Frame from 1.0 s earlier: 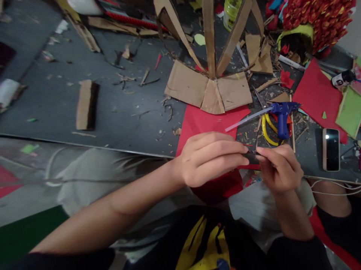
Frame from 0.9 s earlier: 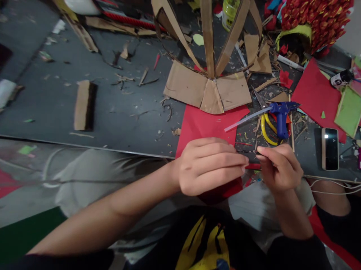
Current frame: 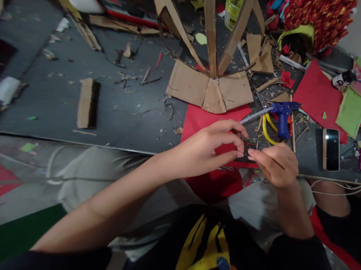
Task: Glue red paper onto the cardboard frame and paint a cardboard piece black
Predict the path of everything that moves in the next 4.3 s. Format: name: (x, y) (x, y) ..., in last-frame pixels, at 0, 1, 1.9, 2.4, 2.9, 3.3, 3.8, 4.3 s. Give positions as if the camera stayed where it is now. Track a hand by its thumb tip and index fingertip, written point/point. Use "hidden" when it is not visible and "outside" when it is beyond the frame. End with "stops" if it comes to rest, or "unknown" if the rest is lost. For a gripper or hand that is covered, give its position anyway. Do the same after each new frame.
left hand: (237, 151)/(241, 156) (239, 144)/(239, 148) (247, 151)/(247, 151) (244, 150)/(239, 159) (245, 148)/(246, 147) (242, 146)/(242, 150) (241, 145)/(239, 155) (244, 148)/(243, 149)
right hand: (252, 157)/(247, 152) (257, 150)/(253, 146) (254, 152)/(249, 146) (249, 150)/(246, 148) (252, 149)/(248, 151) (246, 149)/(245, 149) stops

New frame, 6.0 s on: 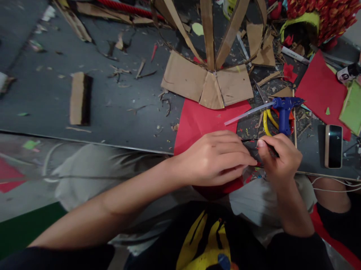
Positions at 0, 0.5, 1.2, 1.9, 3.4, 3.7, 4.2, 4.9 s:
thin black cord: (255, 140) (248, 141) (252, 142) (243, 145) (247, 141) (248, 142) (251, 142) (244, 144)
left hand: (247, 163)/(253, 166) (244, 143)/(247, 145) (244, 141)/(247, 141) (239, 147)/(233, 149) (242, 141)/(238, 145) (242, 141)/(240, 144) (243, 137)/(243, 139) (241, 147)/(237, 149)
right hand: (258, 143)/(256, 143) (249, 145)/(249, 145) (256, 143)/(256, 143) (244, 146)/(245, 149) (248, 145)/(247, 146) (249, 146)/(248, 145) (253, 146)/(251, 145) (245, 145)/(245, 145)

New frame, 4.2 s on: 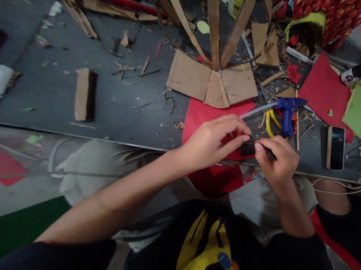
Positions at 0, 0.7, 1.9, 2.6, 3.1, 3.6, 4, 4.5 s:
thin black cord: (254, 142) (247, 143) (250, 141) (253, 143) (259, 144) (259, 146) (259, 145) (254, 149)
left hand: (246, 136)/(246, 139) (244, 146)/(240, 149) (246, 142)/(245, 145) (244, 134)/(240, 143) (249, 150)/(250, 151) (248, 148)/(245, 149) (250, 148)/(250, 146) (247, 149)/(247, 153)
right hand: (256, 146)/(254, 145) (248, 145)/(248, 145) (253, 145)/(251, 144) (257, 145)/(253, 144) (266, 145)/(262, 143) (266, 149)/(261, 148) (265, 148)/(262, 147) (258, 151)/(254, 151)

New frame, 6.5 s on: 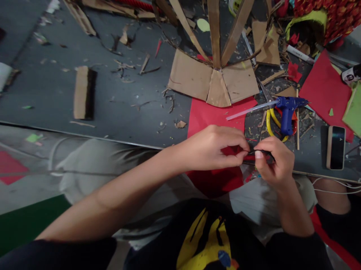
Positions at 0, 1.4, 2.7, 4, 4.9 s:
thin black cord: (253, 151) (253, 149) (278, 136) (275, 143) (271, 138)
left hand: (245, 154)/(245, 159) (243, 148)/(240, 155) (247, 147)/(236, 161) (250, 151)/(249, 152) (243, 148)/(242, 155)
right hand: (256, 153)/(252, 153) (256, 151)/(252, 152) (276, 160)/(286, 158) (269, 141)/(271, 140) (267, 139)/(263, 138)

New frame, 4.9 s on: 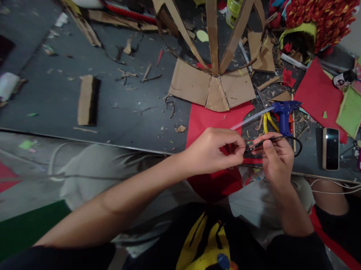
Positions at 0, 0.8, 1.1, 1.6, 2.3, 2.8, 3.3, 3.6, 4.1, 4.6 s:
thin black cord: (267, 140) (267, 139) (267, 138) (267, 140) (265, 151) (266, 141) (266, 139) (267, 140) (262, 148) (264, 141)
left hand: (240, 150)/(240, 157) (247, 152)/(248, 152) (243, 146)/(244, 148) (245, 143)/(245, 146) (246, 136)/(245, 143) (239, 133)/(242, 139) (244, 138)/(247, 139) (247, 143)/(246, 145) (242, 143)/(240, 149) (240, 147)/(238, 157)
right hand: (264, 141)/(260, 140) (266, 139)/(264, 137) (257, 142)/(262, 135) (251, 145)/(255, 139) (251, 149)/(258, 150) (259, 143)/(258, 138) (260, 140)/(260, 137) (258, 142)/(258, 138) (247, 148)/(246, 142) (253, 143)/(251, 138)

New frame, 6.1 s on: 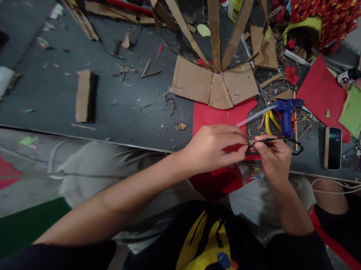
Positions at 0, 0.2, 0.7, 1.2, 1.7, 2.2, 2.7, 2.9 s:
left hand: (246, 147)/(245, 150) (246, 149)/(244, 153) (247, 148)/(247, 157) (251, 149)/(252, 155) (248, 146)/(248, 152) (250, 148)/(251, 153) (250, 148)/(251, 152) (249, 148)/(247, 152)
right hand: (254, 142)/(254, 141) (253, 143)/(253, 141) (255, 145)/(251, 143) (259, 145)/(258, 144) (254, 145)/(252, 145) (260, 147)/(255, 147) (262, 142)/(258, 142) (258, 142)/(255, 139)

